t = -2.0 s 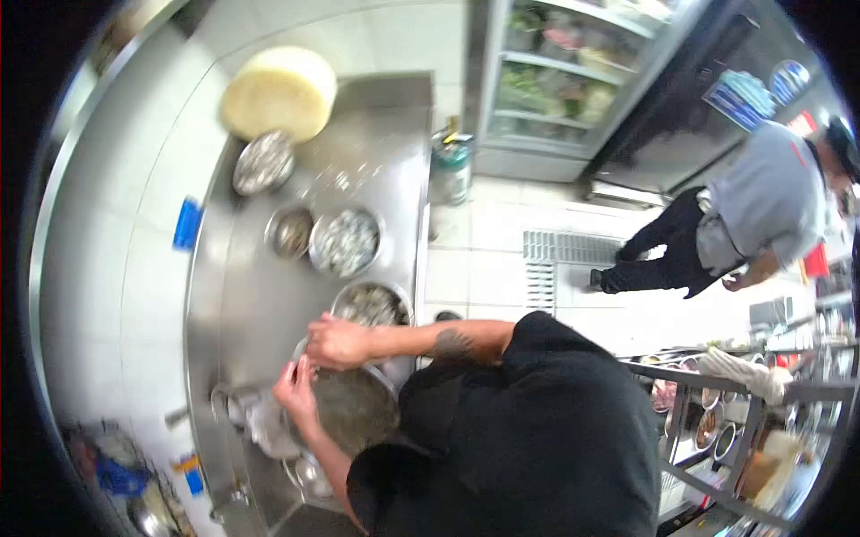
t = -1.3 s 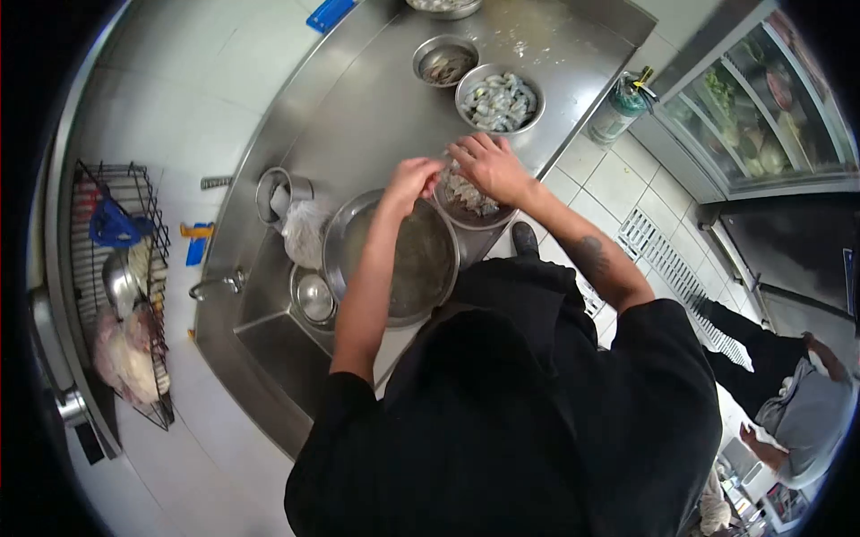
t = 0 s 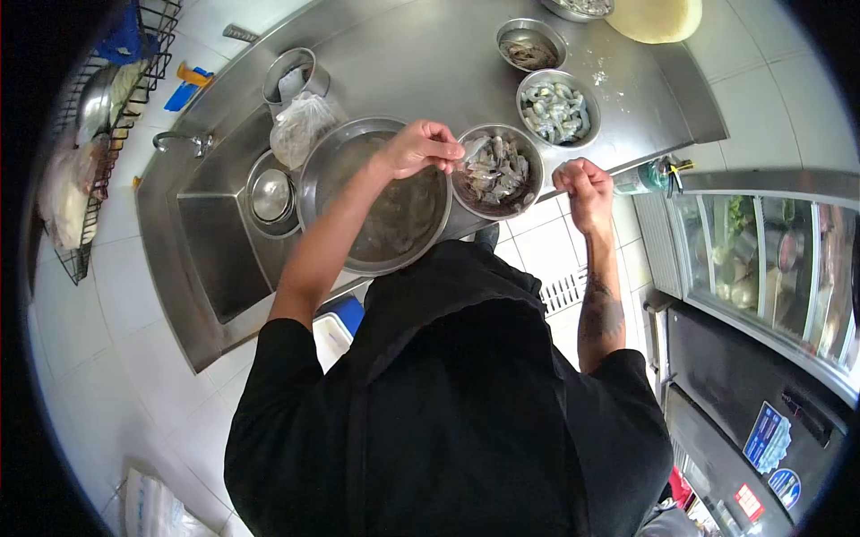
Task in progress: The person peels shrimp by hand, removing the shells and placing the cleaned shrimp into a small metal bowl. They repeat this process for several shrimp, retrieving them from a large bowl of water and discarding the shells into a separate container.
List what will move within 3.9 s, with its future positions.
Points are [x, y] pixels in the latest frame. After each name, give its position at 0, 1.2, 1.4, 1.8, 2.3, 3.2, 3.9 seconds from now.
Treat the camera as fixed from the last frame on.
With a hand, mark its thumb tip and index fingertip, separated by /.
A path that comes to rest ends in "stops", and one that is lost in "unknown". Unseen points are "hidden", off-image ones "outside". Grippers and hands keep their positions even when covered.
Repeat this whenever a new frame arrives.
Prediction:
raw grey shrimp: [458, 160] [520, 176] [516, 173] [531, 166] [518, 172] [482, 184] [492, 175]
left hand: [457, 149]/[458, 147] [514, 177]/[509, 175] [505, 166]/[501, 169] [528, 173]/[528, 162] [508, 172]/[505, 165] [472, 179]/[475, 178] [488, 184]/[488, 167]
right hand: [567, 163]/[554, 168] [524, 172]/[514, 171] [531, 168]/[520, 167] [526, 162]/[515, 158] [530, 164]/[520, 161] [499, 163]/[491, 145] [492, 162]/[492, 169]

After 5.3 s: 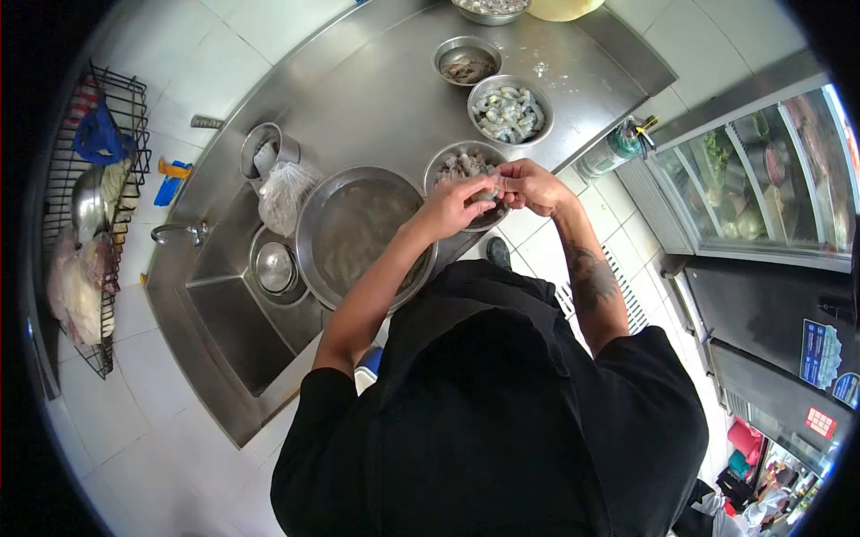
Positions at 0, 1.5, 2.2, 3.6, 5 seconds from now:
raw grey shrimp: [492, 191] [469, 188] [475, 182] [470, 149] hidden
left hand: [493, 198]/[489, 184] [460, 183]/[466, 188] [478, 192]/[468, 181] [454, 166]/[452, 146] [363, 187]/[373, 183]
right hand: [492, 177]/[493, 185] [482, 179]/[472, 173] [478, 167]/[472, 161] [470, 156]/[476, 151] [401, 193]/[388, 172]

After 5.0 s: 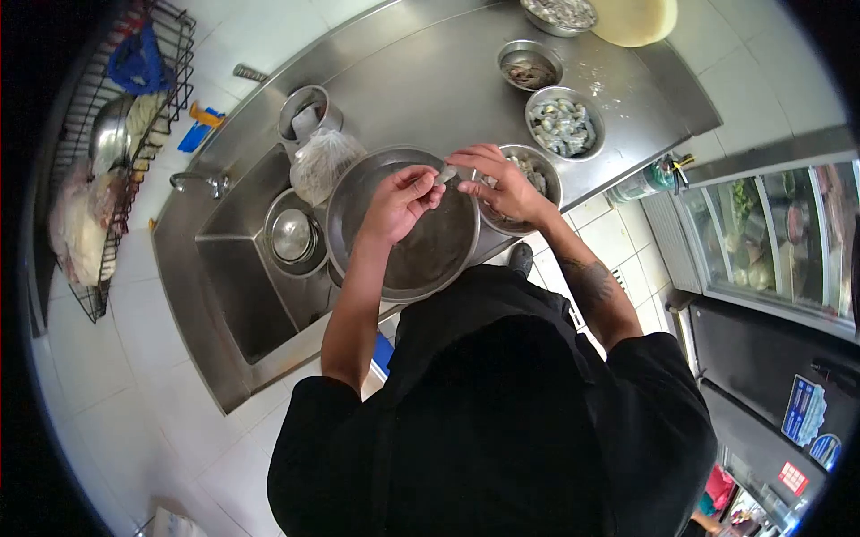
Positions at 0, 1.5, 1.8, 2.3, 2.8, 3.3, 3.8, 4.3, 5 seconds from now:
raw grey shrimp: [446, 175] [501, 188] [506, 191] [515, 191] [511, 189] [520, 195] [520, 194] [521, 188] [524, 172]
left hand: [422, 171]/[431, 168] [496, 187]/[500, 180] [493, 186]/[489, 181] [499, 188]/[493, 183] [505, 186]/[500, 182] [520, 204]/[517, 190] [520, 197]/[507, 189] [509, 197]/[494, 194] [524, 177]/[523, 171]
right hand: [462, 184]/[452, 160] [517, 189]/[520, 187] [522, 192]/[524, 197] [537, 190]/[538, 201] [523, 183]/[521, 194] [519, 186]/[520, 197] [520, 183]/[521, 195] [538, 181]/[534, 187] [529, 160]/[523, 157]

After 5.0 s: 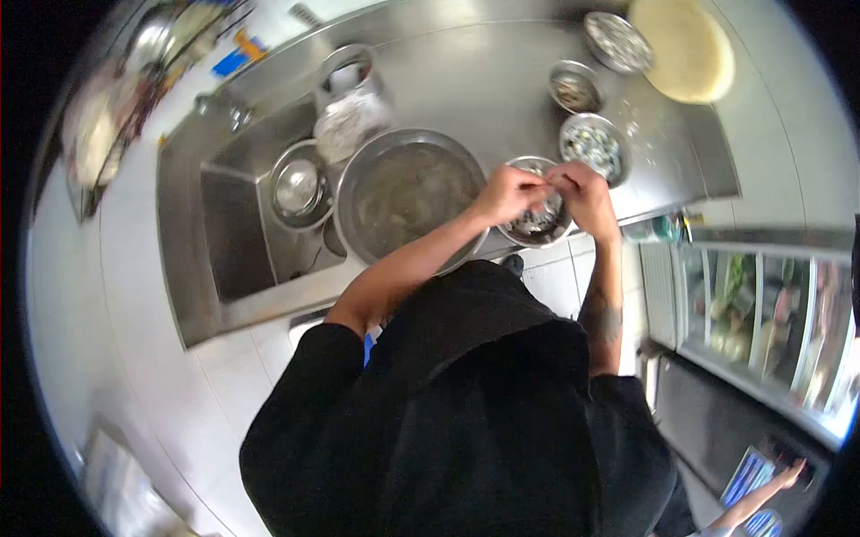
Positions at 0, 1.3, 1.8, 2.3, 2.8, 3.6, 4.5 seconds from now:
raw grey shrimp: hidden [453, 162] [539, 170] [527, 186] [525, 187] [531, 201] [533, 198]
left hand: [550, 191]/[549, 186] [448, 163]/[446, 151] [539, 166]/[535, 157] [533, 172]/[526, 163] [524, 171]/[528, 179] [521, 191]/[521, 189] [525, 207]/[528, 195]
right hand: [560, 176]/[555, 172] [479, 181]/[483, 172] [533, 181]/[540, 187] [534, 193]/[531, 197] [541, 199]/[542, 186] [545, 209]/[547, 217] [539, 191]/[539, 199]

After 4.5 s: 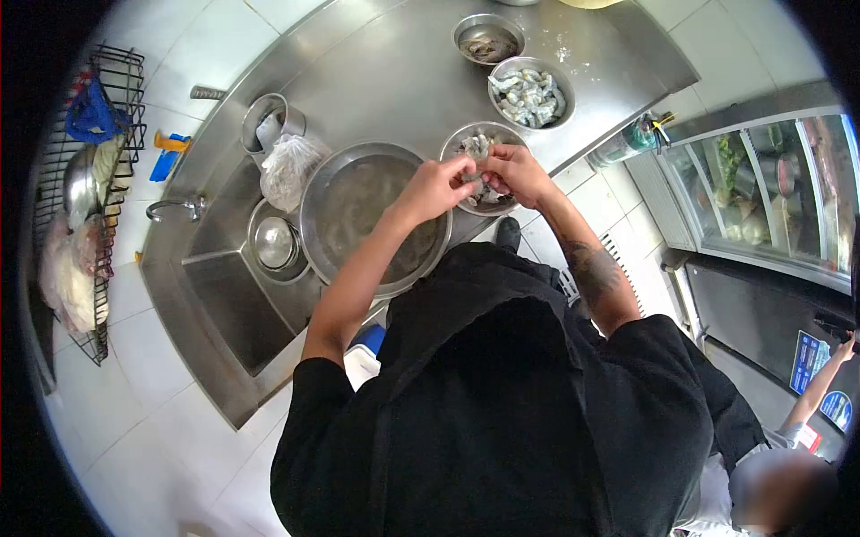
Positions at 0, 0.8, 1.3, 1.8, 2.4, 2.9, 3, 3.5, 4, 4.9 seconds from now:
raw grey shrimp: [477, 169] [483, 177] [493, 176] [475, 168] [484, 168] hidden hidden hidden hidden hidden
raw grey shrimp: hidden hidden hidden hidden hidden hidden hidden [385, 163] [470, 136] [471, 161]
left hand: [473, 181]/[471, 168] [483, 189]/[471, 181] [480, 175]/[476, 167] [469, 161]/[472, 160] [481, 170]/[478, 169] [364, 182]/[360, 168] [363, 189]/[361, 178] [379, 167]/[379, 157] [469, 134]/[467, 123] [470, 155]/[478, 161]
right hand: [480, 160]/[483, 167] [483, 171]/[488, 178] [511, 172]/[508, 171] [481, 172]/[476, 164] [495, 168]/[484, 159] [509, 134]/[510, 125] [491, 145]/[491, 139] [427, 183]/[427, 165] [466, 153]/[470, 149] [489, 166]/[485, 157]

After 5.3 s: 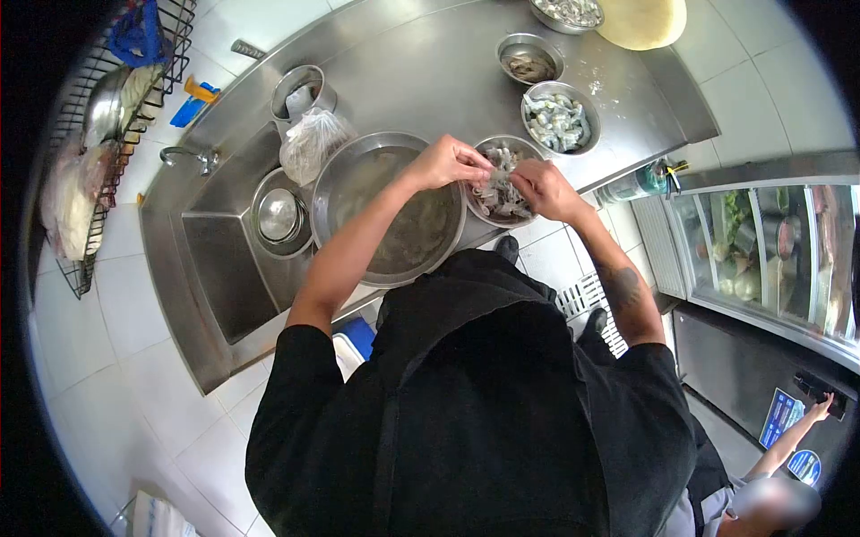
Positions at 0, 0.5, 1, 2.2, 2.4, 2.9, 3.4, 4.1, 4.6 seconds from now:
raw grey shrimp: hidden hidden hidden hidden hidden hidden hidden [419, 184] [498, 167]
left hand: [485, 170]/[489, 166] [490, 177]/[493, 175] [497, 184]/[492, 177] [499, 161]/[487, 162] [515, 173]/[503, 172] [495, 177]/[497, 164] [419, 212]/[412, 203] [422, 173]/[423, 170] [497, 152]/[487, 156]
right hand: [517, 176]/[519, 178] [534, 169]/[534, 178] [502, 171]/[504, 181] [526, 177]/[527, 184] [519, 171]/[517, 172] [538, 176]/[530, 170] [533, 161]/[529, 160] [434, 181]/[432, 167] [514, 176]/[515, 178]

